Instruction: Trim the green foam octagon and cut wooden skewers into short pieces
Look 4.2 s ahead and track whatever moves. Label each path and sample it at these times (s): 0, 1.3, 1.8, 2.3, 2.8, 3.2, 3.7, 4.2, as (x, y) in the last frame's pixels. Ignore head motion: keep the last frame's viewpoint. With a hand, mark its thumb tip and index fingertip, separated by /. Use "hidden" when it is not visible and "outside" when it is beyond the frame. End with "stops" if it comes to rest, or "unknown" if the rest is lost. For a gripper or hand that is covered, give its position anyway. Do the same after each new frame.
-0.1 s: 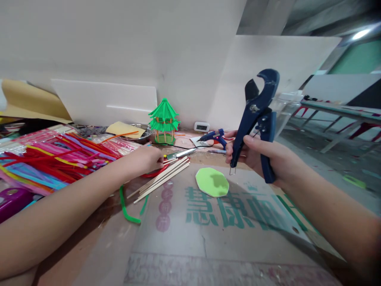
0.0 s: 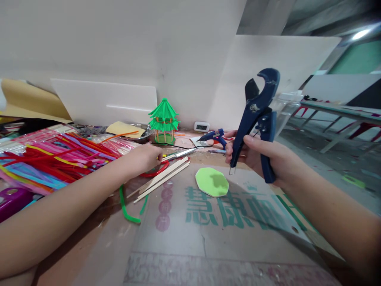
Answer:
blue pipe cutter: (257, 117) (244, 136) (246, 128) (231, 148) (227, 156) (222, 165) (222, 167) (208, 176)
wooden skewer: hidden (187, 143) (183, 138) (190, 145) (193, 148) (192, 164) (192, 165) (197, 175)
left hand: (160, 161)/(160, 162) (180, 121)/(168, 123) (168, 117)/(150, 87) (186, 152)/(190, 155) (185, 154)/(193, 156) (191, 171)/(200, 174) (191, 174)/(204, 174) (218, 194)/(212, 164)
right hand: (242, 136)/(230, 136) (222, 160)/(219, 157) (223, 155)/(226, 154) (223, 168)/(224, 145) (236, 164)/(232, 140) (233, 169)/(227, 143) (234, 173)/(224, 154) (230, 176)/(222, 162)

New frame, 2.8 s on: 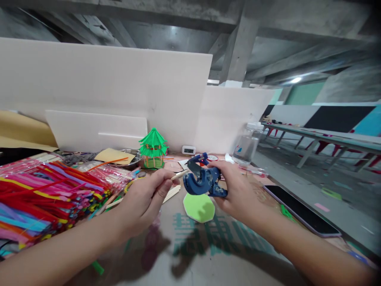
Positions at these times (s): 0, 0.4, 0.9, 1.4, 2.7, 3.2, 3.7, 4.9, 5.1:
blue pipe cutter: (206, 180) (203, 189) (203, 191) (192, 201) (206, 160) (206, 159) (204, 159) (210, 159) (209, 159)
wooden skewer: (176, 176) (176, 191) (176, 191) (178, 202) (160, 173) (153, 181) hidden hidden hidden
left hand: (169, 182)/(177, 184) (175, 198)/(183, 200) (175, 200)/(187, 200) (195, 218)/(190, 191) (166, 175)/(167, 178) (157, 181)/(162, 180) (165, 202)/(160, 202) (170, 172)/(164, 173) (168, 165)/(163, 172)
right hand: (215, 187)/(208, 167) (213, 192)/(204, 170) (213, 196)/(204, 179) (211, 199)/(203, 186) (206, 174)/(208, 163) (205, 176)/(207, 163) stops

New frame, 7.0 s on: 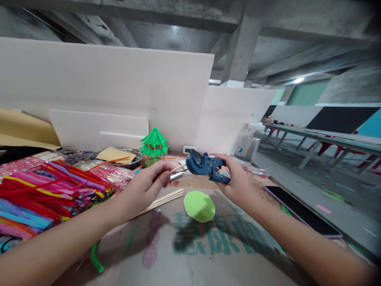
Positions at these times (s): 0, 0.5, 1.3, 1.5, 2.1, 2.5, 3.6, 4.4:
blue pipe cutter: (207, 166) (204, 170) (204, 184) (205, 183) (208, 166) (217, 148) (213, 156) (213, 158)
wooden skewer: (172, 170) (172, 168) (176, 184) (175, 185) (168, 174) hidden hidden hidden
wooden skewer: hidden hidden hidden hidden hidden hidden (169, 171) (176, 181)
left hand: (171, 173)/(177, 175) (163, 174)/(171, 173) (175, 192)/(177, 199) (176, 192)/(176, 201) (169, 176)/(170, 182) (156, 184)/(157, 187) (167, 174)/(168, 177) (166, 174)/(179, 161)
right hand: (217, 177)/(212, 158) (219, 178)/(214, 157) (222, 181)/(217, 169) (222, 181)/(217, 173) (217, 176)/(213, 167) (208, 170)/(210, 168) (207, 171)/(209, 165) (204, 176)/(205, 174)

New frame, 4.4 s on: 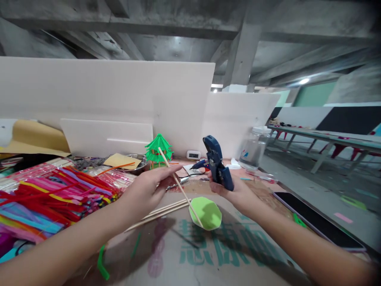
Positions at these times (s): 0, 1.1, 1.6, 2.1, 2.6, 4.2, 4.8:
blue pipe cutter: (217, 164) (210, 178) (211, 186) (212, 184) (205, 197) (215, 162) (215, 163)
left hand: (171, 180)/(183, 167) (177, 190)/(178, 201) (181, 189)/(190, 194) (182, 193)/(183, 200) (181, 186)/(181, 194) unknown
right hand: (209, 182)/(210, 179) (225, 187)/(218, 166) (229, 187)/(220, 168) (231, 185)/(224, 176) (228, 189)/(222, 186) (213, 178)/(214, 170) (212, 178)/(213, 167)

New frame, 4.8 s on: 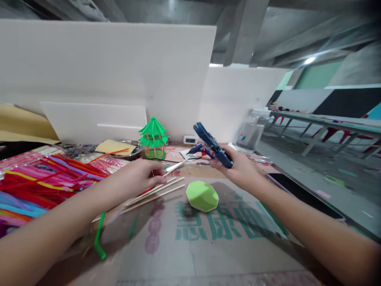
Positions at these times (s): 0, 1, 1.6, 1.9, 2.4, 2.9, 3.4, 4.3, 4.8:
blue pipe cutter: (213, 145) (210, 152) (212, 150) (214, 147) (211, 151) (210, 160) (210, 163) (211, 148) (208, 153)
wooden skewer: (165, 174) (163, 158) (159, 152) (165, 145) (172, 150) (175, 164) (176, 170) hidden hidden
left hand: (165, 178)/(161, 183) (170, 158)/(166, 161) (150, 138)/(180, 163) (167, 159)/(172, 154) (163, 163)/(177, 156) (173, 168)/(177, 175) (176, 174)/(186, 176) (168, 208)/(170, 203) (167, 240)/(178, 241)
right hand: (209, 161)/(210, 150) (212, 165)/(211, 145) (209, 164)/(211, 146) (210, 160)/(212, 146) (219, 163)/(216, 142) (225, 165)/(219, 147) (229, 165)/(222, 156) (220, 161)/(218, 149) (221, 163)/(213, 146)

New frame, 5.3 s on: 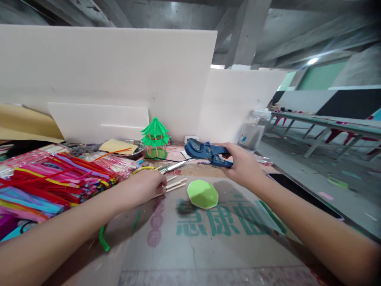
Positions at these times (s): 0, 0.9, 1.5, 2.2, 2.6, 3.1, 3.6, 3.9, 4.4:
blue pipe cutter: (208, 153) (209, 153) (223, 140) (220, 142) (220, 143) (225, 140) (217, 149) (213, 155) (210, 156)
wooden skewer: hidden hidden (169, 163) (179, 183) (172, 188) (177, 172) (181, 180) (179, 175) (169, 154)
left hand: (164, 188)/(165, 191) (162, 189)/(164, 191) (170, 166)/(171, 167) (172, 173)/(179, 170) (164, 177)/(173, 177) (163, 180)/(168, 185) (178, 184)/(181, 188) (178, 178)/(181, 179) (167, 154)/(170, 163)
right hand: (222, 162)/(214, 146) (222, 163)/(214, 146) (216, 151)/(218, 144) (214, 155)/(215, 147) (213, 155)/(215, 148) (215, 155)/(216, 154) (207, 169)/(206, 171) (205, 168)/(204, 160) (221, 164)/(216, 147)

